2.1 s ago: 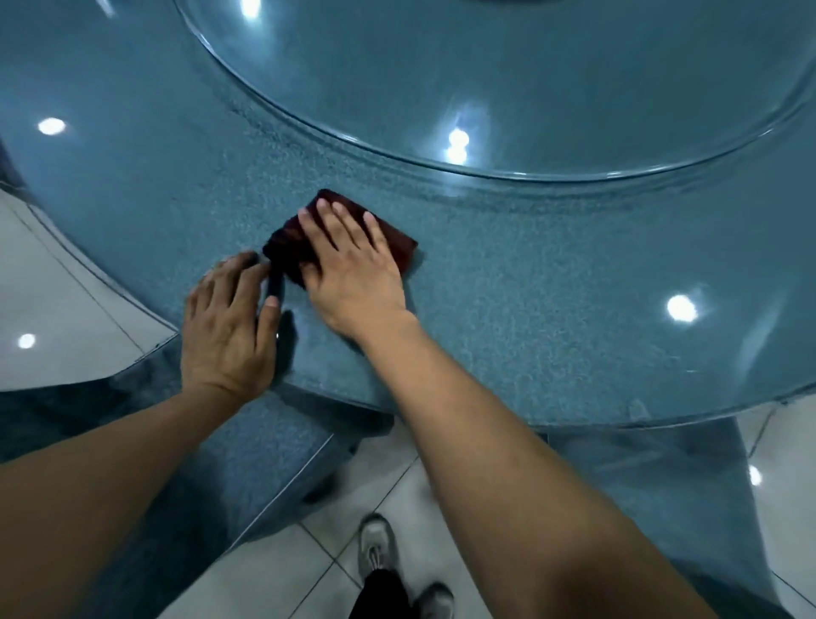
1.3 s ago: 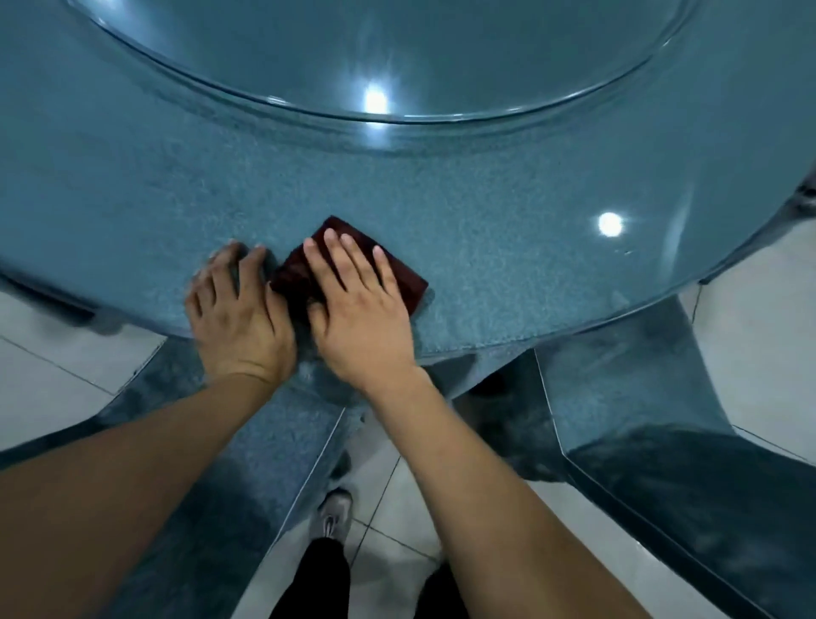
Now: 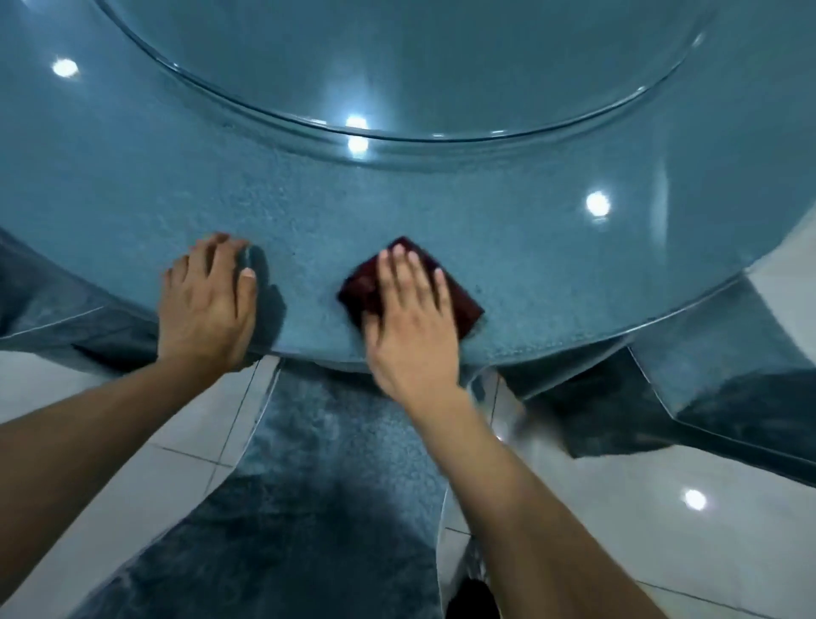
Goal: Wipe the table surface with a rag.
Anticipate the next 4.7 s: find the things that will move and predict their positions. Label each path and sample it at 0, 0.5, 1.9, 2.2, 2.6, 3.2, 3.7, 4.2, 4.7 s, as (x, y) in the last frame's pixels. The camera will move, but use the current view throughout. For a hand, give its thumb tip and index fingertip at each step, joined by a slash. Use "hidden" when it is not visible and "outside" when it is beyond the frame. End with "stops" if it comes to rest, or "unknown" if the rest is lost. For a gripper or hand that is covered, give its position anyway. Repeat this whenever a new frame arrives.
dark red folded rag: (409, 295) (565, 218) (489, 309) (259, 293) (317, 179) (349, 244) (203, 227) (76, 225) (129, 256)
left hand: (243, 270)/(235, 248) (216, 232)/(211, 206) (210, 231)/(210, 209) (186, 222)/(207, 204) (38, 158)/(50, 137) (37, 158)/(50, 137) (24, 151)/(48, 135) (31, 156)/(54, 138) outside
right hand: (374, 312)/(395, 257) (528, 199)/(578, 186) (449, 300)/(498, 268) (218, 310)/(239, 255) (277, 162)/(333, 149) (316, 220)/(377, 209) (160, 219)/(212, 186) (35, 225)/(82, 187) (99, 237)/(161, 224)

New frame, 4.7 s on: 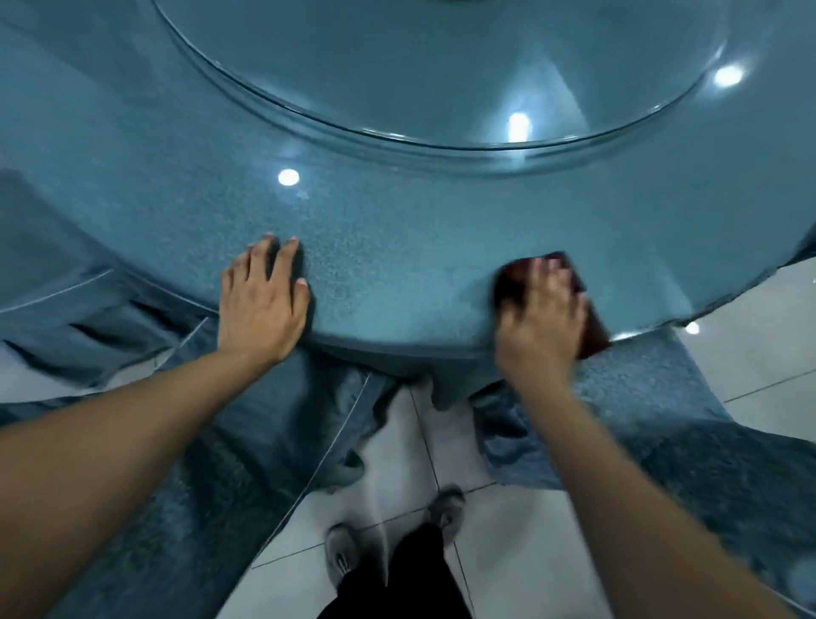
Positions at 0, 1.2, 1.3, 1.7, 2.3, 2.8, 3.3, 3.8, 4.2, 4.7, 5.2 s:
dark red folded rag: (551, 306) (226, 148) (248, 154) (365, 201) (430, 282) (326, 285) (190, 263) (258, 248) (244, 193) (137, 57) (231, 156)
left hand: (298, 280)/(287, 246) (151, 201)/(154, 176) (149, 201)/(155, 176) (148, 202)/(153, 175) (150, 200)/(155, 179) (145, 198)/(156, 180) (143, 195)/(159, 179) (92, 164)/(112, 147) (33, 76)/(56, 62) stops
right hand: (511, 306)/(545, 271) (189, 158)/(213, 117) (216, 166)/(237, 126) (330, 193)/(376, 166) (397, 266)/(447, 243) (289, 282)/(329, 245) (147, 267)/(179, 225) (223, 232)/(277, 212) (211, 178)/(269, 162) (98, 52)/(138, 27) (207, 128)/(261, 127)

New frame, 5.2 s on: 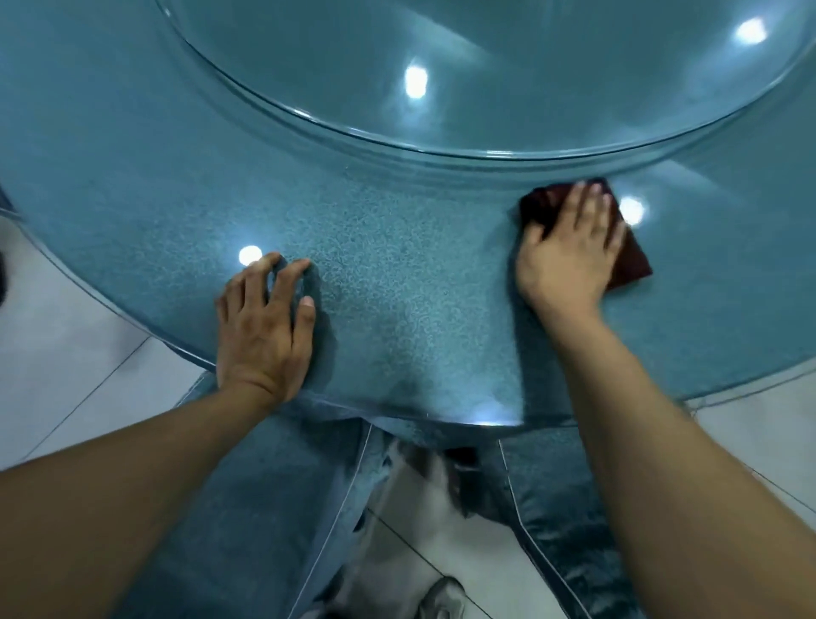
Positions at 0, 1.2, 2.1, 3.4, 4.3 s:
dark red folded rag: (584, 237) (595, 354) (296, 356) (377, 186) (166, 236)
left hand: (303, 299)/(298, 267) (296, 297)/(286, 272) (188, 327)/(201, 275) (100, 199)/(127, 168) (98, 198)/(128, 170)
right hand: (535, 227)/(585, 190) (554, 339)/(606, 300) (249, 379)/(284, 319) (337, 169)/(389, 150) (120, 252)/(154, 201)

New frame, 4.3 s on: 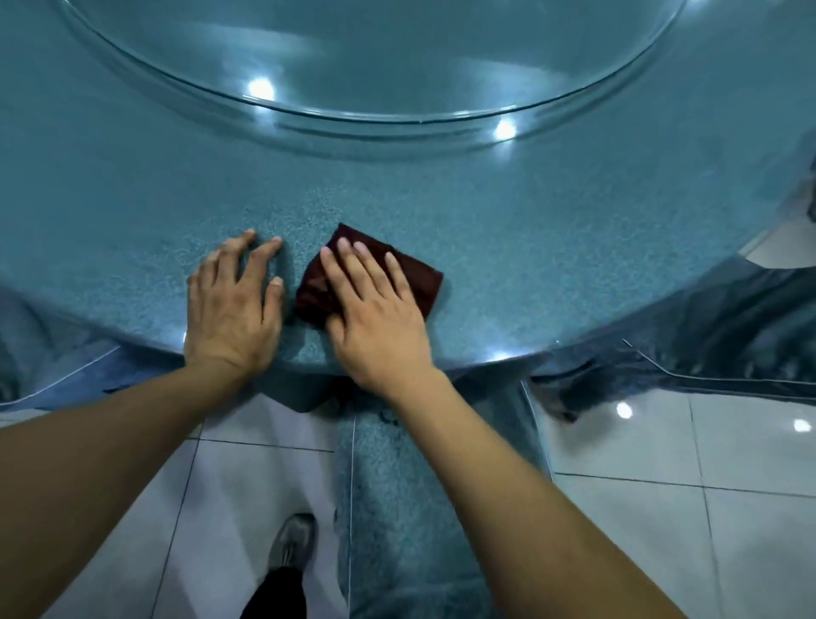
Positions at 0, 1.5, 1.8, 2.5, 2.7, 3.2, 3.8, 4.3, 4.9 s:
dark red folded rag: (369, 281) (308, 177) (235, 144) (282, 195) (100, 171) (209, 235) (246, 324) (173, 288) (28, 145)
left hand: (276, 281)/(271, 244) (58, 168)/(66, 127) (54, 162)/(63, 124) (45, 161)/(57, 128) outside/(20, 125) outside outside outside outside
right hand: (336, 318)/(333, 255) (265, 180)/(307, 138) (192, 143)/(239, 109) (246, 183)/(302, 160) (56, 180)/(99, 133) (171, 224)/(232, 201) (215, 298)/(282, 287) (136, 287)/(197, 250) outside/(47, 113)

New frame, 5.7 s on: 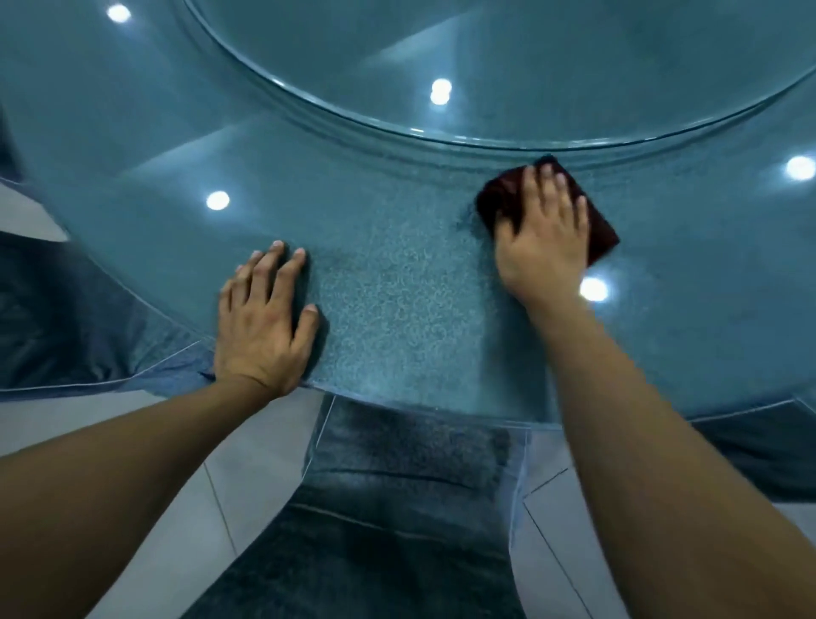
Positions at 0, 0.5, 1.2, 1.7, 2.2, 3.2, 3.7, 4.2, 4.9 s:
dark red folded rag: (547, 214) (368, 239) (404, 347) (386, 344) (444, 216) (183, 165) (308, 286) (171, 264) (170, 164)
left hand: (310, 306)/(296, 254) (307, 303)/(290, 258) (301, 301)/(294, 258) (298, 303)/(295, 256) (112, 172)/(118, 138) (100, 173)/(116, 139) (100, 170)/(117, 141) (65, 157)/(93, 137) (15, 61)/(57, 57)
right hand: (506, 220)/(537, 175) (328, 266)/(343, 212) (365, 369)/(382, 306) (345, 353)/(381, 300) (405, 195)/(462, 172) (140, 173)/(180, 133) (274, 263)/(333, 247) (140, 258)/(191, 226) (138, 156)/(192, 131)

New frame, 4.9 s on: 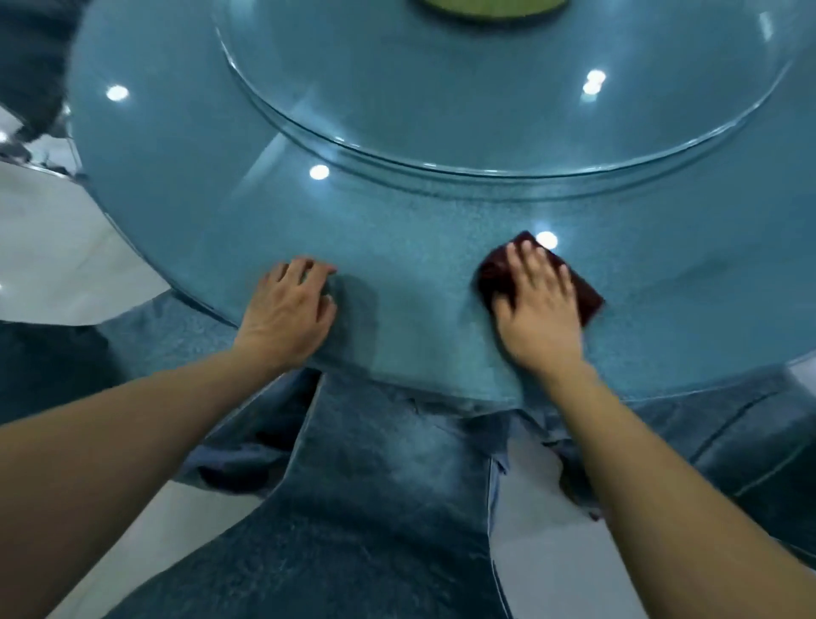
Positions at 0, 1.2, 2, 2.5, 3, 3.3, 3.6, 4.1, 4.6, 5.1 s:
dark red folded rag: (538, 286) (352, 244) (320, 325) (360, 309) (320, 230) (340, 196) (193, 124) (304, 202) (210, 205) (135, 179)
left hand: (327, 295)/(325, 274) (261, 256)/(268, 236) (261, 270)/(271, 239) (234, 266)/(251, 243) (127, 151)/(133, 132) (126, 149)/(140, 128) (124, 147)/(138, 127) (126, 151)/(142, 128) (119, 145)/(143, 130) (102, 135)/(137, 131)
right hand: (501, 299)/(515, 253) (316, 250)/(343, 212) (284, 352)/(291, 297) (319, 317)/(355, 274) (285, 221)/(340, 197) (315, 175)/(364, 172) (163, 128)/(191, 97) (276, 188)/(325, 174) (180, 201)/(231, 181) (103, 178)/(146, 154)

